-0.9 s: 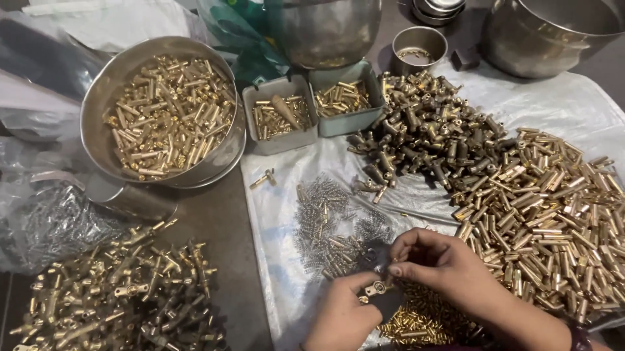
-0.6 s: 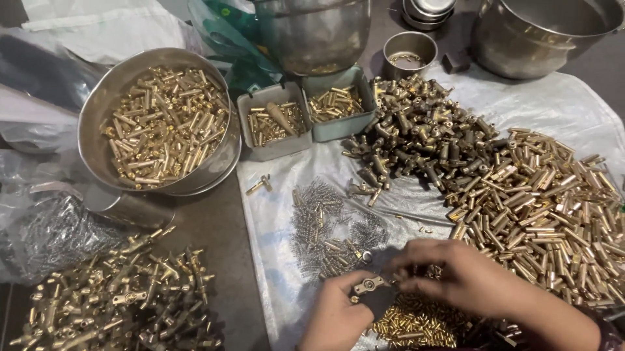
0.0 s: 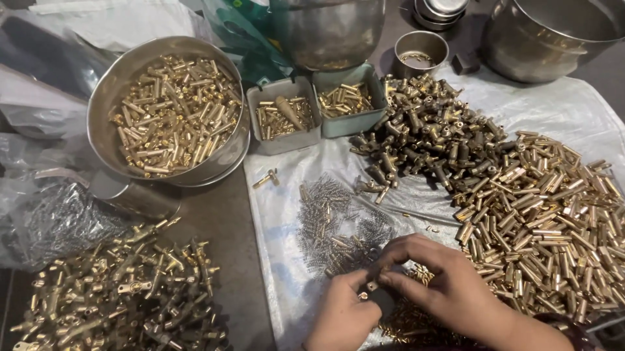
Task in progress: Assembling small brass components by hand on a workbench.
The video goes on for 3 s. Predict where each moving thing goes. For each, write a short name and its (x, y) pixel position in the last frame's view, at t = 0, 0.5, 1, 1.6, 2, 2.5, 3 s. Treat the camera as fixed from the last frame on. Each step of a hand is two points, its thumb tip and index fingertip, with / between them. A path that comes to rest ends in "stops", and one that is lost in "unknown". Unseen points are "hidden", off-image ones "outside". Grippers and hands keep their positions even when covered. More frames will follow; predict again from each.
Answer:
brass latch body with flat two-hole plate: (369, 290) (371, 321) (354, 304) (357, 313) (360, 309) (359, 311) (278, 292)
left hand: (383, 301)/(392, 281) (386, 280)/(396, 293) (360, 271)/(375, 270) (352, 268)/(365, 266) (351, 266)/(370, 265) (357, 277)/(360, 269) (270, 274)/(282, 255)
right hand: (389, 281)/(384, 267) (395, 289)/(382, 276) (420, 253)/(415, 233) (385, 296)/(385, 279) (385, 297)/(384, 276) (388, 294)/(389, 280) (402, 283)/(402, 268)

